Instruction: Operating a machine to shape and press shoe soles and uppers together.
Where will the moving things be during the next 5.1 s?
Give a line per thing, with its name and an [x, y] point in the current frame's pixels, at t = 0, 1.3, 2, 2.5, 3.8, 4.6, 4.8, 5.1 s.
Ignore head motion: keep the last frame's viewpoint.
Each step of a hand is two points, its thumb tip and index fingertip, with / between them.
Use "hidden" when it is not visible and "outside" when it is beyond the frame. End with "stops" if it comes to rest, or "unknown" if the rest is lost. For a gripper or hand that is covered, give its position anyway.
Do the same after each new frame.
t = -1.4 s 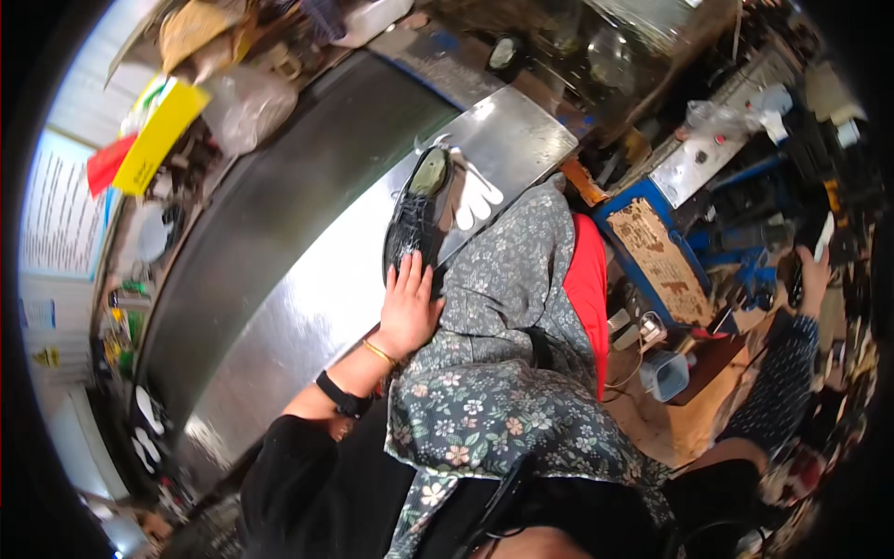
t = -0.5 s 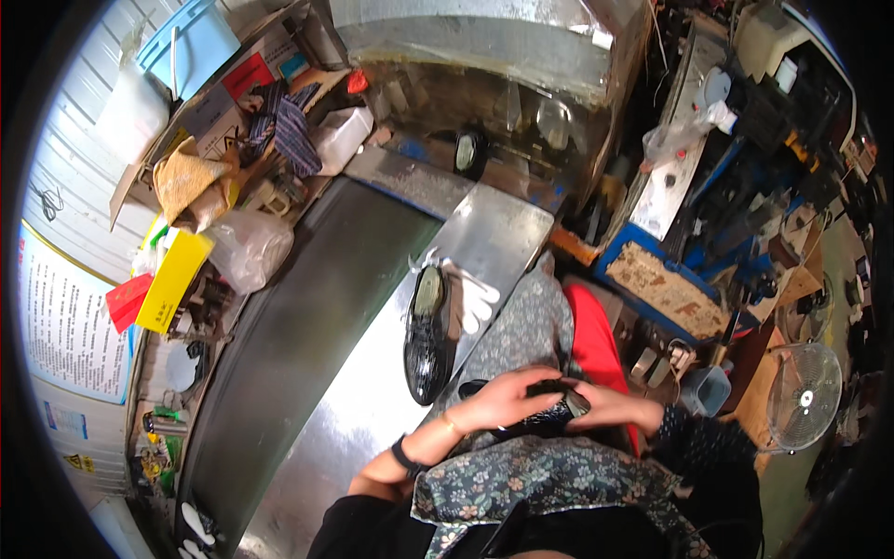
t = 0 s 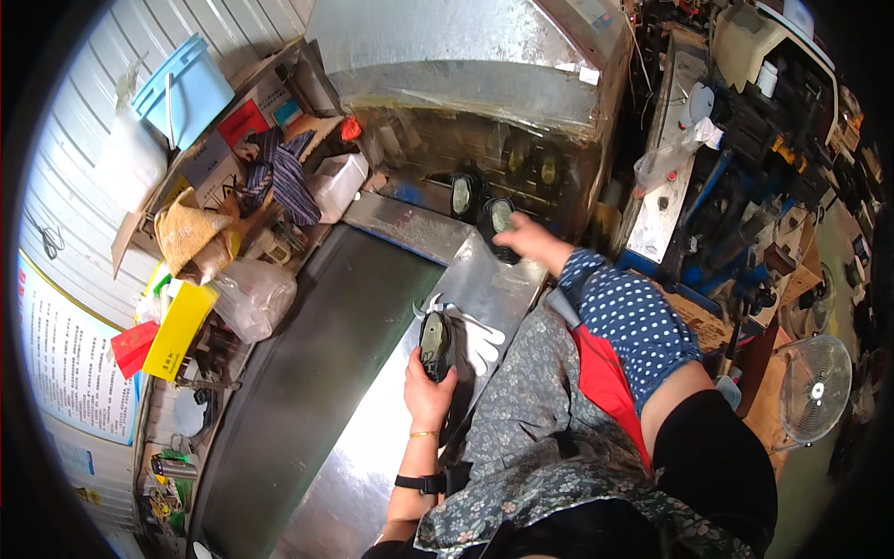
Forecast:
black patent shoe on a last: [500, 228] [543, 206] [543, 206] [552, 196] [471, 203] [467, 191] stops
black patent shoe on a last: [436, 349] [789, 204] [781, 195] [781, 195] hidden [796, 173] [792, 177] [793, 191]
left hand: [454, 371]/[418, 349] [520, 420]/[518, 404] [487, 361]/[477, 337] [494, 357]/[484, 334] [497, 361]/[488, 338] [483, 353]/[470, 328] [521, 382]/[514, 353] [533, 395]/[533, 361]
right hand: [499, 243]/[507, 226] [788, 237]/[793, 201] [689, 239]/[697, 212] [554, 219]/[534, 213] [460, 201]/[473, 200] [781, 176]/[792, 157] [778, 185]/[795, 168] [774, 206]/[794, 187]

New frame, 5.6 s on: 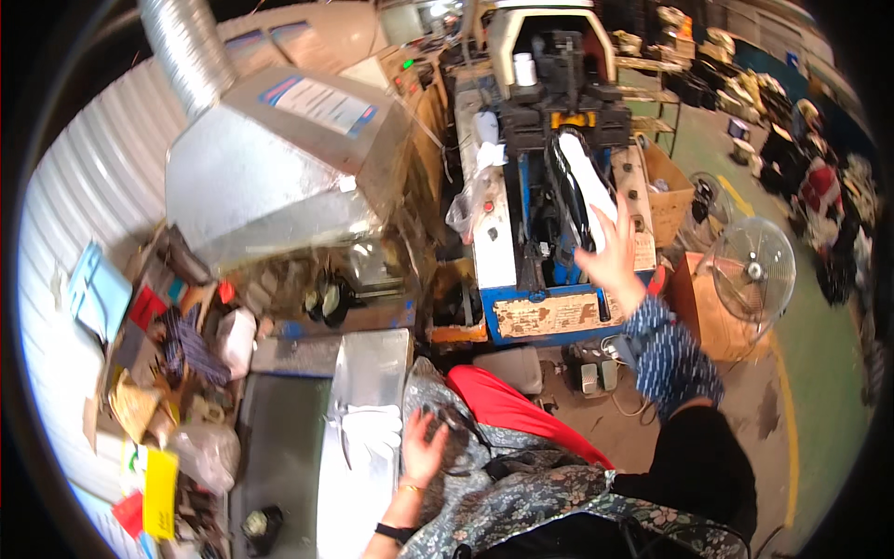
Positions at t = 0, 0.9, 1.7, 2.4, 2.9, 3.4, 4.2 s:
black patent shoe on a last: [580, 189] [450, 369] [368, 299] stops
black patent shoe on a last: [261, 527] [261, 527] [253, 527] [321, 469] [412, 457] [411, 444] [430, 445]
left hand: [447, 430]/[434, 414] [392, 466]/[382, 459] [286, 517]/[264, 502] [258, 466]/[269, 434] [404, 397]/[424, 396] [402, 410]/[395, 395] [420, 428]/[411, 391]
right hand: [587, 250]/[596, 207] [476, 357]/[462, 358] [497, 420]/[493, 419] [308, 444]/[274, 409] [417, 430]/[408, 410] [450, 421]/[445, 423] [455, 435]/[450, 410]

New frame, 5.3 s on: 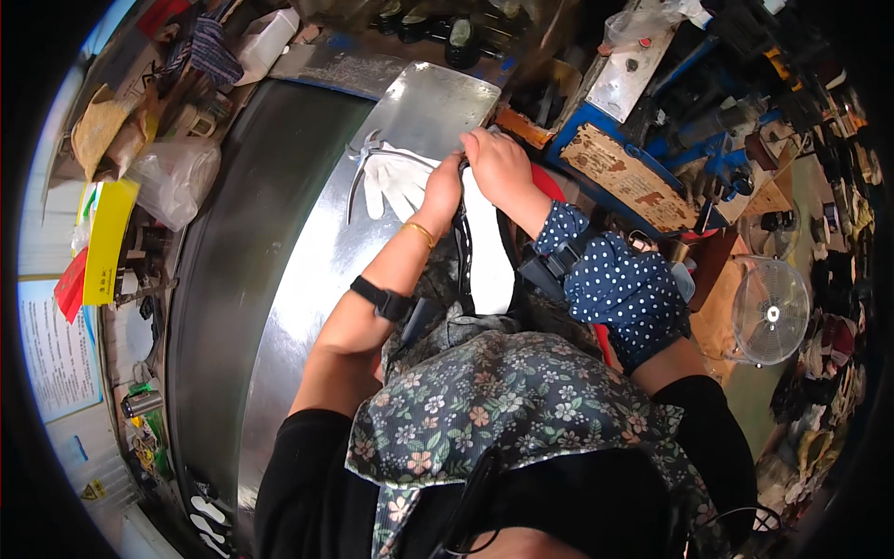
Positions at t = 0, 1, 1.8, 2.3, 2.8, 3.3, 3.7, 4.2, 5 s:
black patent shoe on a last: [485, 240] [808, 137] [805, 134] [794, 111] [792, 124] [789, 139] stops
black patent shoe on a last: hidden hidden hidden [207, 359] [209, 371] [211, 364] [220, 352] [418, 228] [528, 264]
left hand: [450, 150]/[468, 161] [484, 272]/[490, 261] [490, 265]/[493, 257] [386, 240]/[382, 224] [234, 321]/[214, 308] [224, 310]/[211, 314] [232, 341]/[225, 362] [426, 274]/[419, 222] [542, 301]/[501, 199]
right hand: [465, 140]/[470, 137] [786, 147]/[804, 132] [758, 134]/[780, 118] [781, 117]/[792, 100] [629, 150]/[626, 140] [612, 239]/[608, 234] [594, 227]/[591, 220] [469, 140]/[475, 104] [575, 324]/[528, 226]

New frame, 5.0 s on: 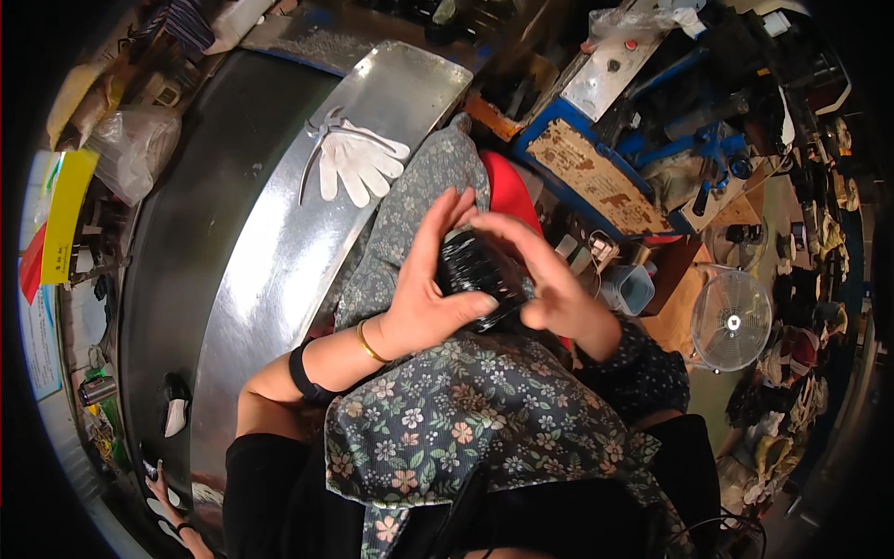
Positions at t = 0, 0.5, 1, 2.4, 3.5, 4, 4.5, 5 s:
black patent shoe on a last: [767, 147] [767, 147] [767, 147] [767, 147] [767, 147] [769, 145] [531, 114] [493, 252]
black patent shoe on a last: [479, 277] [470, 290] [448, 296] [444, 239] [440, 221] [332, 200] [322, 186] [322, 186]
left hand: [496, 304]/[453, 190] [494, 302]/[493, 261] [462, 300]/[468, 264] [398, 169]/[414, 149] [438, 259]/[435, 243] [365, 283]/[356, 250] [421, 152]/[444, 110] [377, 217]/[366, 190]
right hand: [533, 332]/[482, 220] [466, 353]/[458, 284] [449, 343]/[442, 294] [455, 230]/[467, 200] [449, 110]/[437, 125] [751, 144]/[778, 143] [537, 218]/[615, 145] [536, 243]/[505, 223]

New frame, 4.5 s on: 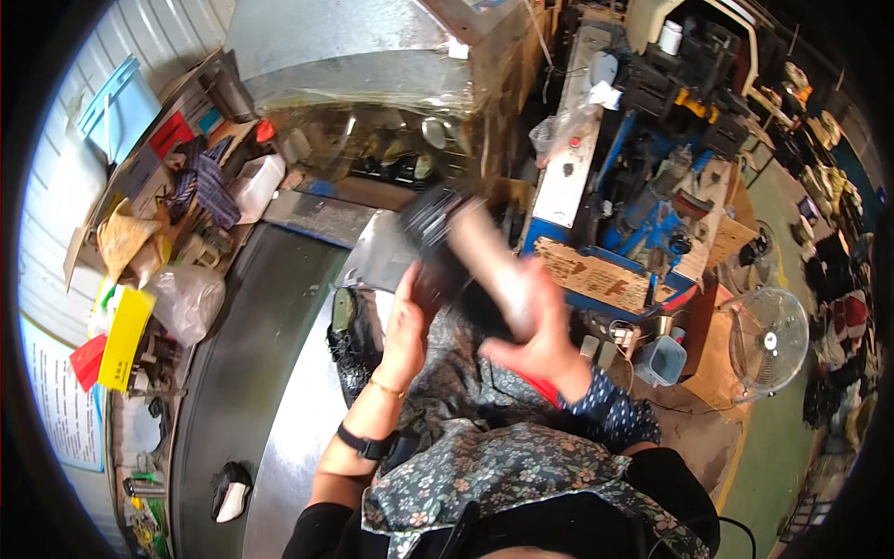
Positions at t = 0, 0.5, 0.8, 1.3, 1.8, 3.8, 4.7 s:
black patent shoe on a last: [472, 263] [491, 370] [413, 205] [406, 198] stops
black patent shoe on a last: [351, 345] [351, 345] [355, 323] [410, 279] [708, 149] stops
black patent shoe on a last: [230, 492] [230, 492] [230, 492] [230, 492] hidden [224, 432] [374, 387]
left hand: [406, 309]/[421, 273] [393, 358]/[383, 340] [375, 340]/[342, 322] [393, 320]/[376, 294] [408, 397]/[402, 376] [235, 426]/[213, 421] [380, 325]/[407, 318]
right hand: [500, 336]/[540, 261] [521, 354]/[496, 345] [418, 216]/[425, 197] [446, 327]/[444, 281] [700, 177]/[712, 150] [603, 290]/[599, 280] [430, 345]/[425, 323]

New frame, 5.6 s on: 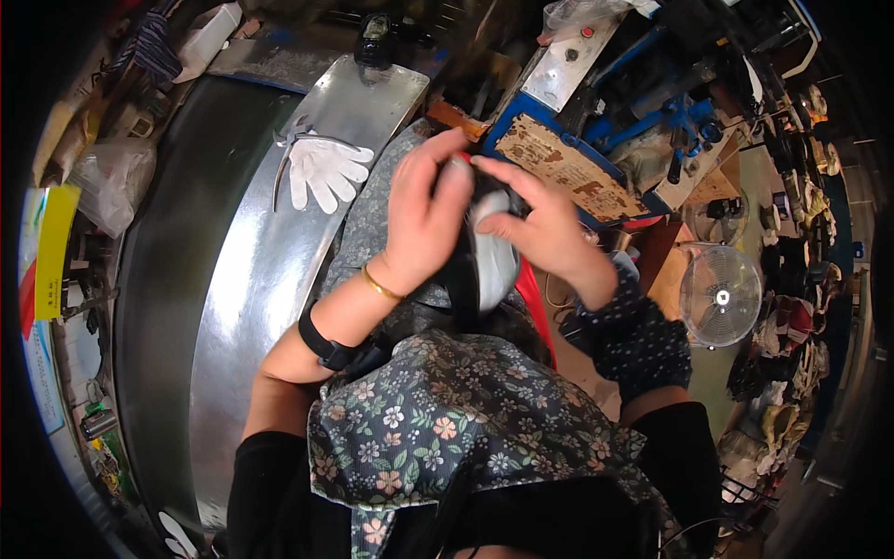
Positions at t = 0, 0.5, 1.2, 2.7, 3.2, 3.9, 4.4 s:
black patent shoe on a last: [721, 102] [721, 102] [721, 102] [721, 102] [721, 102] [426, 113] [412, 293]
black patent shoe on a last: [485, 245] [420, 254] [425, 254] [419, 236] [298, 206] [293, 201] [293, 201]
left hand: [466, 178]/[464, 152] [395, 205]/[387, 182] [393, 205]/[392, 173] [423, 206]/[385, 170] [330, 252]/[263, 221] [345, 141]/[391, 133] [408, 248]/[408, 231]
right hand: [476, 230]/[483, 186] [442, 199]/[426, 232] [439, 243]/[432, 225] [416, 131]/[392, 153] [638, 74]/[640, 61] [458, 210]/[492, 132] [482, 281]/[449, 254]

